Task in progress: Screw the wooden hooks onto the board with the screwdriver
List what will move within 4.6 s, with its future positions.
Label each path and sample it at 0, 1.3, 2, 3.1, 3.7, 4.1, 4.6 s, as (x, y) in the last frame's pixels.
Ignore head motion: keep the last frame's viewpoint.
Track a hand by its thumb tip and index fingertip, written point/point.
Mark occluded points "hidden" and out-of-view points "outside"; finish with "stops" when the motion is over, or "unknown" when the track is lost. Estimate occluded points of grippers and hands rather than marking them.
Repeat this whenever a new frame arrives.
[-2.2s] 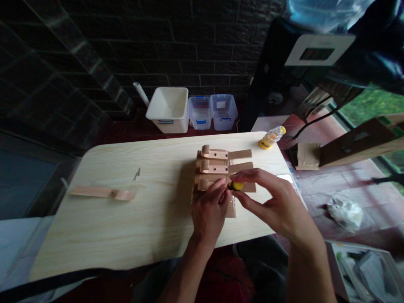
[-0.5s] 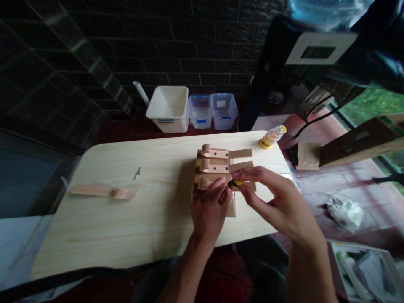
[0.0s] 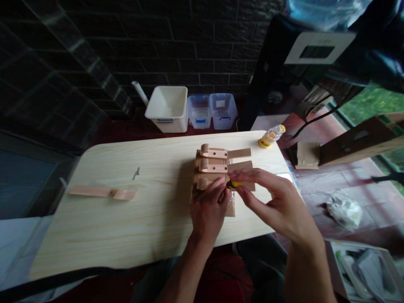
yellow and black screwdriver: (234, 184) (233, 181) (234, 180) (236, 184) (240, 191) (239, 197) (236, 190)
right hand: (238, 191)/(227, 183) (237, 188)/(231, 180) (238, 188)/(231, 178) (238, 191)/(234, 178) (236, 199)/(235, 181) (243, 203)/(234, 187) (239, 191)/(231, 183)

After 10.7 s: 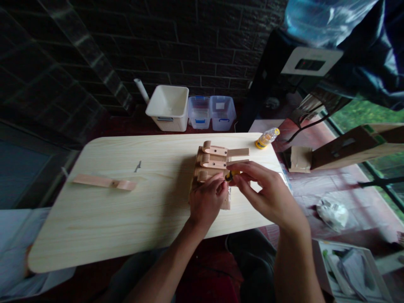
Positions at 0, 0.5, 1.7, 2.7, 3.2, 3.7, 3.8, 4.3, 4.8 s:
right hand: (235, 180)/(224, 171) (233, 187)/(222, 178) (239, 186)/(225, 178) (237, 187)/(224, 180) (238, 187)/(227, 182) stops

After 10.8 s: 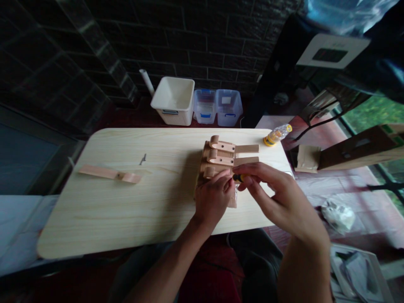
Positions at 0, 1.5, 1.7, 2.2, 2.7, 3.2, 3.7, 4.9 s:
right hand: (244, 180)/(231, 176) (245, 179)/(239, 171) (245, 179)/(240, 171) (244, 178)/(240, 168) (244, 179)/(241, 168) (244, 180)/(242, 168) stops

